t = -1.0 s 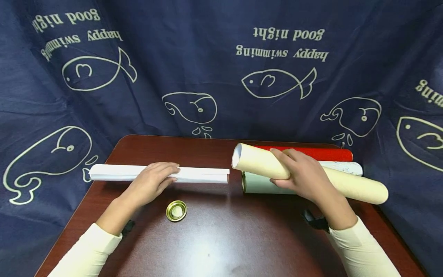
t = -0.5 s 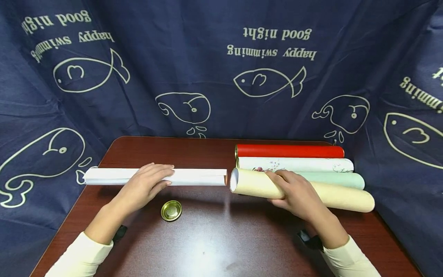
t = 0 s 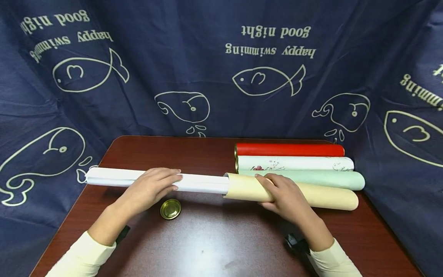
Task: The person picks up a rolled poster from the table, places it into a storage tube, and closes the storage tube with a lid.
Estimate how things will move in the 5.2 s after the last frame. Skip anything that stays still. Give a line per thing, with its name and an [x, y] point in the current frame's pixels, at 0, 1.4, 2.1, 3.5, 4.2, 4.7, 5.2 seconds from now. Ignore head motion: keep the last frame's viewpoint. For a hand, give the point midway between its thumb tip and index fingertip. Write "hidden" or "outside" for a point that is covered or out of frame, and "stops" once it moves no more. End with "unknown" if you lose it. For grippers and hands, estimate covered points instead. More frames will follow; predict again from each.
rolled white poster: [158, 181] [174, 194] [201, 197] [200, 200] [211, 202] hidden hidden
cream storage tube: [292, 192] [285, 197] [283, 199] [281, 200] stops
left hand: [183, 184] [171, 194] [200, 198] [191, 202] [218, 203] [212, 204] [186, 208]
right hand: [262, 191] [254, 197] [252, 201] [251, 203] stops

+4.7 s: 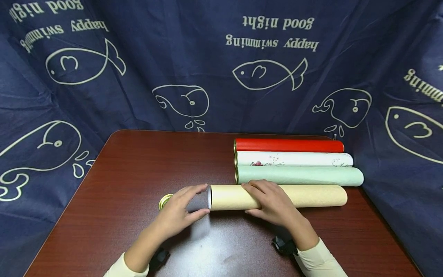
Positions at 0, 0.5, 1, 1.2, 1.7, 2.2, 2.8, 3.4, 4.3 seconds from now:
cream storage tube: [278, 197] [277, 197] [278, 197] [278, 197] [277, 197] [278, 197] [282, 195] [302, 191] [302, 179]
gold metal lid: [167, 203] [171, 203] [172, 205] [173, 207] [197, 200] [208, 198] [213, 196] [236, 190] [239, 180]
mint green storage tube: [300, 175] [300, 175] [300, 175] [300, 175] [300, 175] [300, 175] [300, 175] [298, 171] [295, 161]
white floral storage tube: [294, 159] [294, 159] [294, 159] [294, 159] [294, 159] [294, 159] [294, 159] [292, 157] [290, 147]
red storage tube: [289, 145] [289, 145] [289, 145] [289, 145] [289, 145] [289, 145] [289, 145] [288, 143] [286, 135]
left hand: [211, 200] [185, 204] [181, 208] [182, 208] [203, 203] [215, 198] [220, 196] [186, 192] [161, 195]

